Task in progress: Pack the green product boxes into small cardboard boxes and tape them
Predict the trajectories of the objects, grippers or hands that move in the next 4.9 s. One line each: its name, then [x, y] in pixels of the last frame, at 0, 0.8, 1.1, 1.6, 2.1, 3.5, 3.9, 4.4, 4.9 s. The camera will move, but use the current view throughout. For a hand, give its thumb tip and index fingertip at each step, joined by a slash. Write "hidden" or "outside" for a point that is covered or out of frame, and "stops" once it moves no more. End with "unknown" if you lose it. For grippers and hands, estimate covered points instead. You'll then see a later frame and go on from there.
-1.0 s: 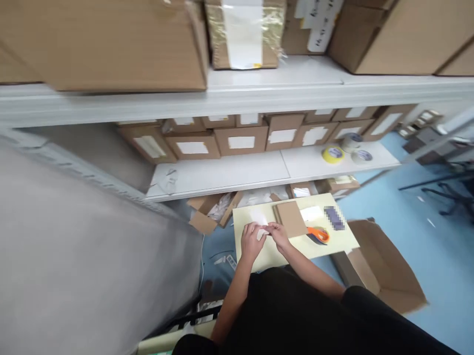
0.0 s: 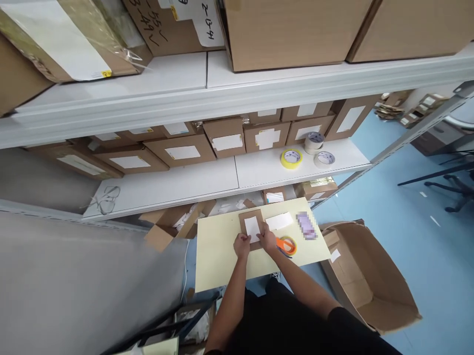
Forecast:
small taped cardboard box: [252, 228] [252, 228] [251, 227] [231, 234] [241, 227] [418, 253] [345, 237] stops
left hand: [248, 236]/[246, 240] [250, 235]/[245, 235] [256, 236]/[255, 224] [231, 241]/[227, 233] [239, 240]/[233, 225] [391, 232]/[384, 218] [381, 229]/[373, 215] [302, 220]/[297, 208] [260, 235]/[258, 224]
right hand: [259, 235]/[261, 224] [259, 233]/[267, 228] [259, 236]/[263, 231] [244, 238]/[250, 232] [245, 242]/[247, 236] [433, 259]/[434, 251] [409, 239]/[404, 229] [318, 220]/[315, 209] [281, 237]/[282, 228]

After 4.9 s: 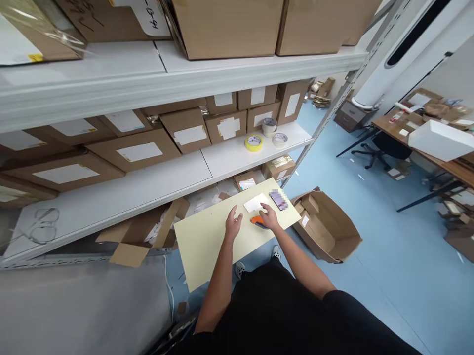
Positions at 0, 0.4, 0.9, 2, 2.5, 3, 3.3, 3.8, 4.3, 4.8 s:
orange and blue tape dispenser: [259, 221] [263, 219] [258, 217] [223, 221] [221, 228] [222, 234] [223, 232] [227, 232] [230, 228] [230, 221]
left hand: [242, 214]/[238, 206] [245, 232]/[245, 228] [237, 228]/[237, 227] [210, 238]/[216, 229] [208, 238]/[213, 235] [200, 231]/[209, 227] [207, 233]/[208, 220] [207, 224]/[214, 224] [207, 223]/[217, 223] [210, 214]/[219, 215]
right hand: [260, 211]/[259, 204] [260, 229]/[261, 223] [255, 217]/[258, 218] [226, 230]/[227, 226] [223, 236]/[225, 231] [226, 243]/[226, 237] [227, 246]/[227, 235] [228, 247]/[226, 227] [232, 239]/[232, 224] [231, 232]/[232, 219]

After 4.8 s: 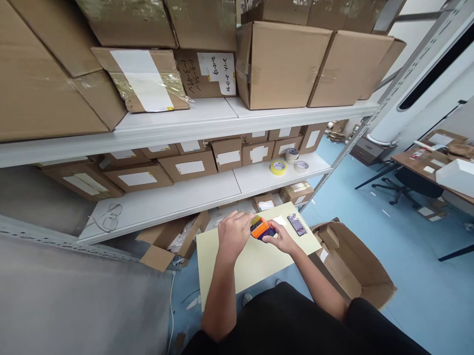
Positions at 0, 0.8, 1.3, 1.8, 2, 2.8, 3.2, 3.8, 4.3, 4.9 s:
orange and blue tape dispenser: [261, 228] [276, 202] [276, 199] [285, 207] [289, 206] [269, 185] [260, 176] [261, 175] [267, 176] [267, 176]
left hand: [252, 216]/[256, 219] [277, 200]/[274, 185] [270, 194]/[263, 189] [289, 185]/[284, 189] [293, 186]/[287, 189] [278, 190]/[274, 183] [279, 192]/[267, 185] [273, 202]/[262, 197] [246, 272]/[235, 267] outside
right hand: [263, 238]/[261, 227] [283, 204]/[280, 200] [286, 204]/[283, 194] [301, 211]/[296, 199] [304, 211]/[299, 199] [278, 187]/[275, 180] [263, 180]/[265, 175] [265, 181]/[263, 172] [250, 240]/[242, 236] outside

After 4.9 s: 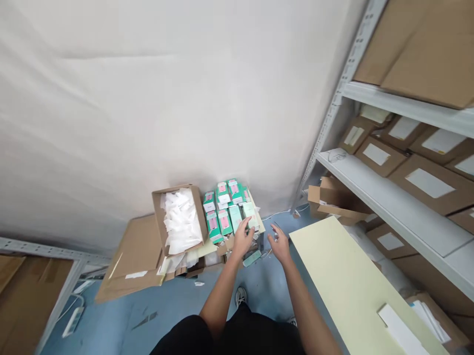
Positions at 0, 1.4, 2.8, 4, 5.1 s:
green product box: [222, 193] [222, 196] [303, 226] [342, 256] [341, 257]
left hand: [253, 227]/[252, 217] [218, 193]/[220, 196] [300, 229]/[302, 223] [353, 255]/[358, 249] [342, 252]/[353, 252]
right hand: [269, 234]/[269, 225] [221, 194]/[222, 193] [307, 236]/[307, 231] [340, 260]/[345, 258] [336, 258]/[348, 256]

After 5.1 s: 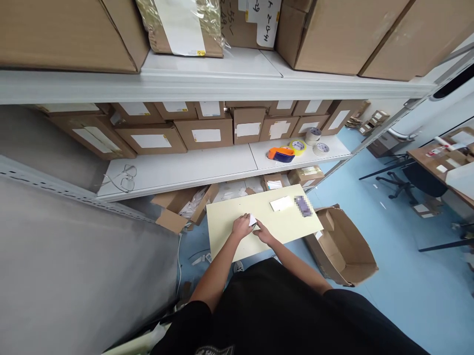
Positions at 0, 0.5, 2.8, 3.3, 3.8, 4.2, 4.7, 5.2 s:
pale blue tumbler: hidden hidden [269, 202] [271, 209] [279, 213] [293, 210] [290, 206] [279, 209]
left hand: [250, 227]/[251, 215] [243, 217]/[244, 209] [260, 229]/[256, 211] [262, 217]/[248, 200] [282, 204]/[256, 184] [301, 201]/[270, 180] [295, 200]/[270, 181] [288, 207]/[260, 185]
right hand: [254, 233]/[252, 219] [252, 234]/[250, 221] [270, 199]/[274, 191] [266, 201]/[272, 194] [287, 226]/[279, 192] [297, 228]/[294, 193] [293, 224]/[297, 189] [282, 230]/[282, 194]

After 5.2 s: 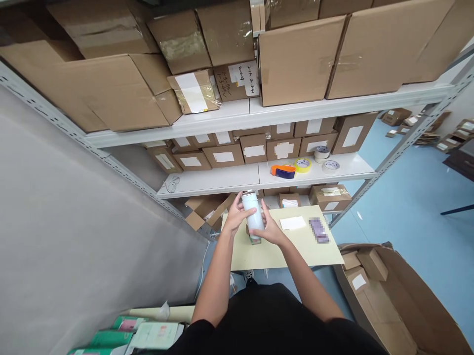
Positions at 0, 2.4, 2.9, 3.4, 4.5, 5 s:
green product box: [254, 240] [253, 232] [250, 233] [252, 235] [252, 233] [250, 230]
left hand: [255, 210]/[243, 191] [254, 234]/[255, 225] [248, 231]/[247, 227] unknown
right hand: [251, 231]/[262, 201] [258, 227]/[259, 233] [252, 235]/[251, 230] stops

